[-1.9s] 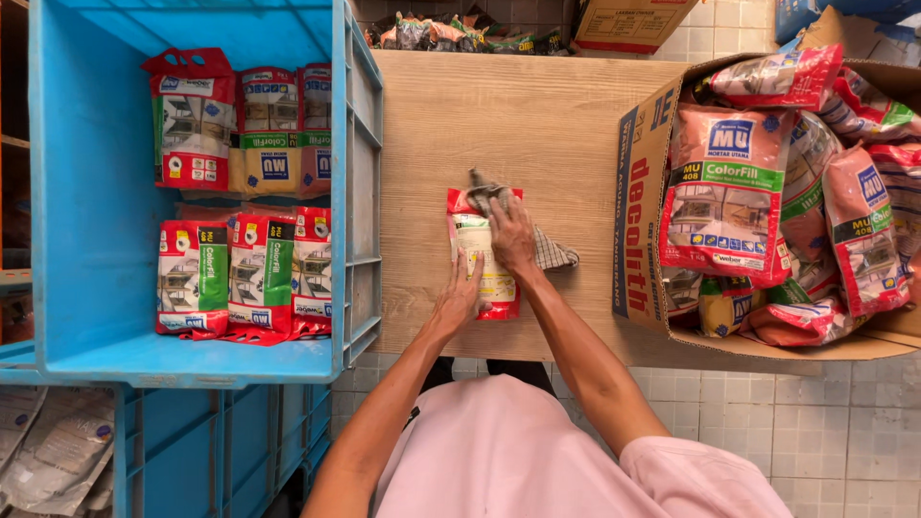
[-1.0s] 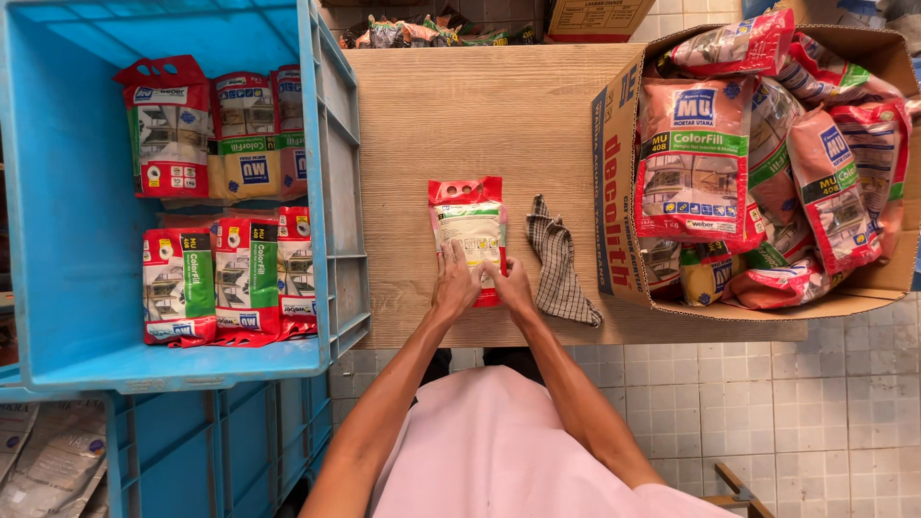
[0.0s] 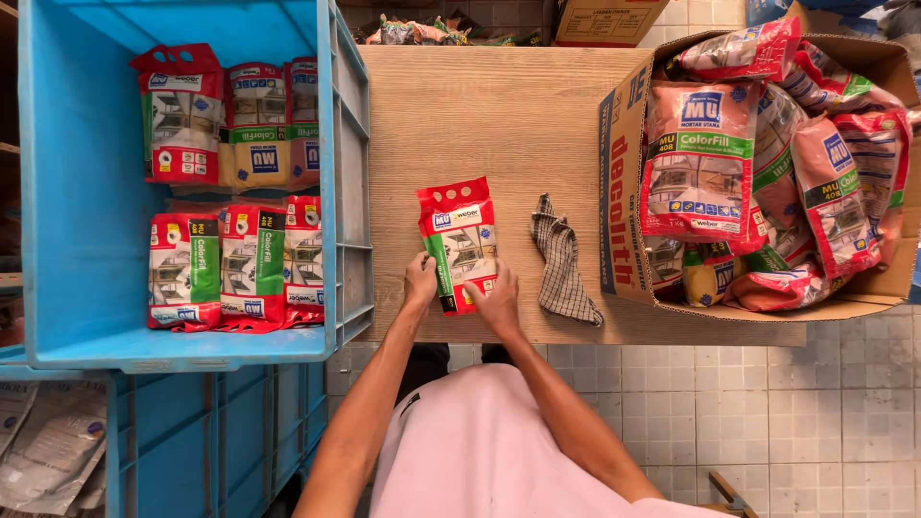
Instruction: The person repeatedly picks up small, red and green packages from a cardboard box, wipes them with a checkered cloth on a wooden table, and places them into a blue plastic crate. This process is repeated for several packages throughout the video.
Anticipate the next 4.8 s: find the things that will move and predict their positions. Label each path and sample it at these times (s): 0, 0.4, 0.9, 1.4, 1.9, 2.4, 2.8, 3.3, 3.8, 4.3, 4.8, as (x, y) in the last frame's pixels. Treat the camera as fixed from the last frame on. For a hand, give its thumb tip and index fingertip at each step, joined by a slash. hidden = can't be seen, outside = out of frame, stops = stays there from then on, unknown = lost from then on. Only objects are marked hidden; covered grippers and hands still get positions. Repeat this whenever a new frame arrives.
checkered cloth: (561, 266) (561, 266) (561, 266) (556, 256) (475, 252) (478, 241) (462, 233) (460, 220) (461, 222) (498, 227) (483, 255)
left hand: (433, 257)/(436, 251) (436, 253)/(432, 245) (472, 276)/(452, 245) (481, 302)/(449, 258) stops
right hand: (464, 286)/(496, 260) (473, 288)/(501, 271) (476, 282)/(483, 253) (548, 268)/(551, 241) (467, 257)/(458, 240) (484, 253)/(470, 235) (441, 241)/(425, 230) (446, 225)/(429, 206) (437, 230)/(431, 208) (475, 222)/(479, 202) (474, 258)/(468, 238)

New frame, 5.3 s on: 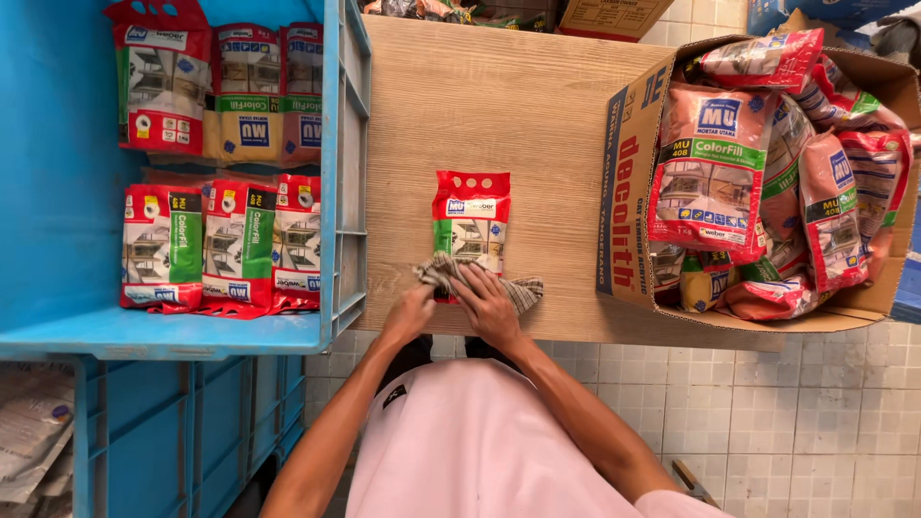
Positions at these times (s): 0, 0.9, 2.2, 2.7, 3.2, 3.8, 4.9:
checkered cloth: (478, 282) (488, 281) (470, 231) (469, 213) (483, 245) (490, 306) (487, 263)
left hand: (434, 305)/(439, 290) (439, 265)/(457, 230) (470, 299)/(446, 260) (474, 298)/(448, 258) (473, 296)/(449, 259) (417, 268)/(425, 250) (426, 258)/(448, 222)
right hand: (454, 297)/(447, 279) (475, 292)/(470, 269) (443, 236)/(436, 215) (438, 215)/(436, 191) (458, 243)/(454, 218) (470, 323)/(459, 315) (444, 251)/(443, 233)

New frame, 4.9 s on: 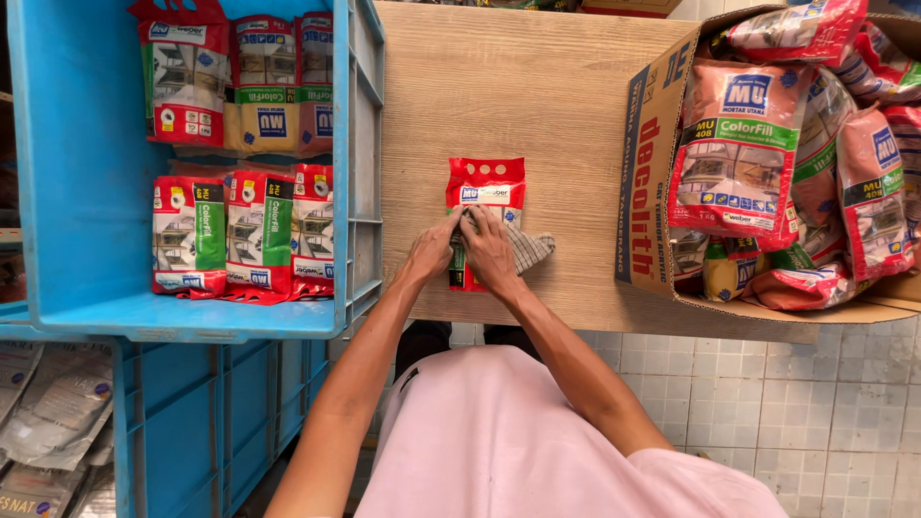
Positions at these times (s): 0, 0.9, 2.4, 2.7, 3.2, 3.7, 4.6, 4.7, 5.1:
red and green Weber grout pouch with handle: (484, 223) (487, 225) (510, 257) (417, 219) (193, 99) (242, 59) (243, 61) (245, 63) (254, 68)
checkered cloth: (504, 248) (566, 238) stops
left hand: (443, 243)/(465, 206) (434, 245)/(467, 203) (496, 256)/(522, 249) (402, 219)/(432, 211) (188, 112)/(199, 94) (215, 53)/(238, 26) (256, 148)/(239, 52) (262, 151)/(247, 55) (267, 151)/(246, 54)
right hand: (460, 235)/(460, 217) (557, 247)/(565, 219) (530, 316)/(537, 237) (446, 292)/(452, 204) (195, 156)/(234, 105) (225, 86)/(276, 61) (212, 109)/(254, 52) (204, 134)/(243, 55) (235, 140)/(239, 51)

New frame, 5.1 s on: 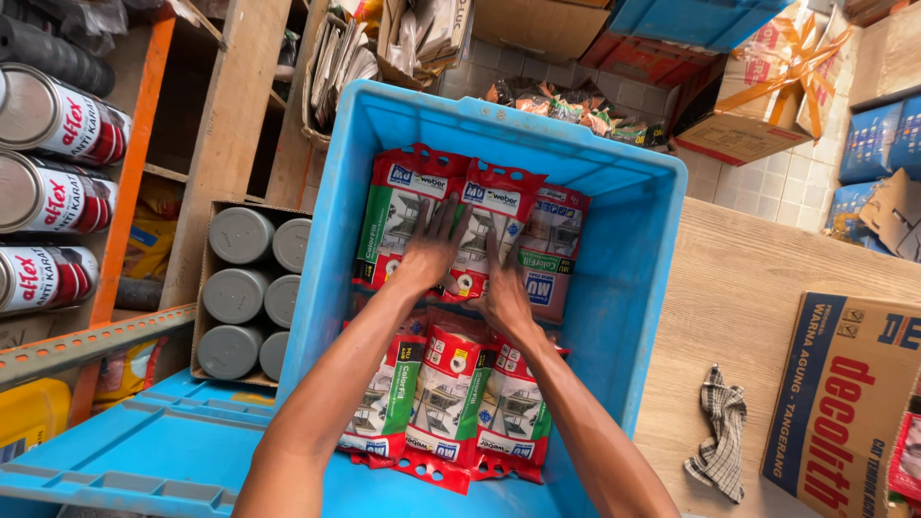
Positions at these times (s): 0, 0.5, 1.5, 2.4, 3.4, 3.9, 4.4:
red and green Weber grout pouch with handle: (486, 233) (497, 253) stops
pink MU ColorFill pouch: (908, 449) (908, 449) (908, 449) (908, 449) (908, 449) outside outside
left hand: (454, 298)/(471, 209) (444, 288)/(457, 259) outside/(771, 503) outside outside outside outside
right hand: (458, 308)/(490, 224) (523, 401)/(517, 363) outside/(801, 499) outside outside outside outside

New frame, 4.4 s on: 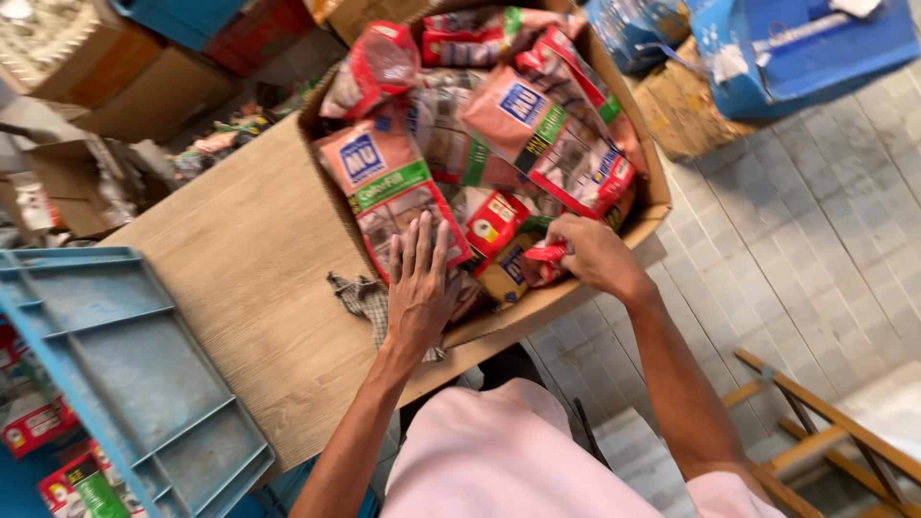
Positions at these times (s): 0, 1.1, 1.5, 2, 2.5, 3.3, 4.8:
pink MU ColorFill pouch: (391, 199) (415, 224) (426, 266) stops
pink MU ColorFill pouch: (371, 72) (371, 72) (371, 72) (391, 82) (394, 88) (422, 222) (350, 360)
left hand: (462, 276)/(448, 225) (455, 304)/(424, 258) (428, 288)/(410, 251) (420, 101)/(355, 50) (396, 102)/(368, 68) (432, 290)/(440, 271) (358, 433)/(311, 366)
right hand: (562, 258)/(552, 246) (434, 267)/(451, 253) (497, 261)/(503, 249) (404, 57)/(415, 50) (418, 55)/(415, 58) (497, 272)/(496, 267) (366, 426)/(365, 342)

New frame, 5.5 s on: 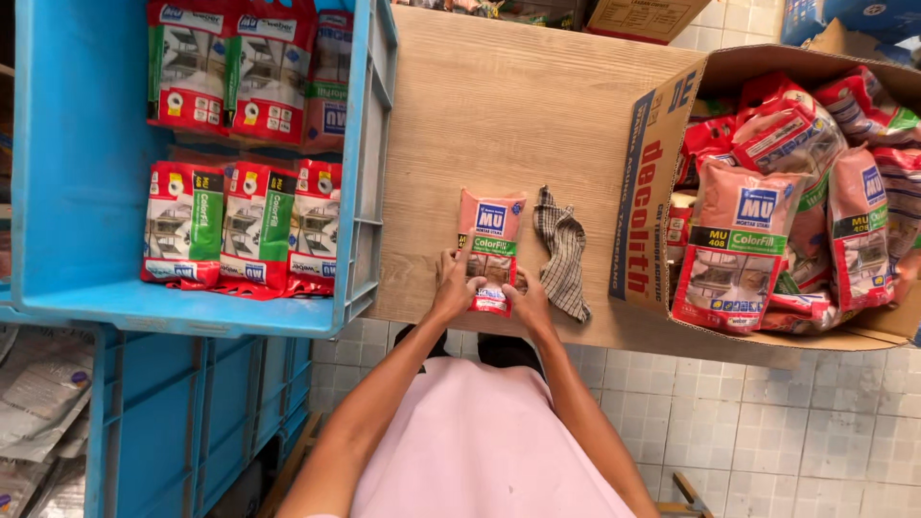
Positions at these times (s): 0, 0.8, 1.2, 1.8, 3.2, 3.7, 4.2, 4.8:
checkered cloth: (561, 256) (561, 256) (561, 256) (561, 256) (561, 256) (572, 245) (503, 251) (507, 209)
left hand: (485, 281)/(472, 232) (490, 267)/(488, 232) (491, 267)/(489, 232) (490, 296)/(511, 267) (457, 246)/(463, 247) (494, 262)/(473, 223) (484, 273)/(469, 233) (501, 281)/(473, 233)
right hand: (498, 285)/(510, 263) (487, 271)/(500, 239) (488, 270)/(499, 239) (548, 278)/(551, 256) (490, 281)/(518, 257) (562, 258)/(569, 227) (485, 262)/(488, 241) (490, 215)/(493, 195)

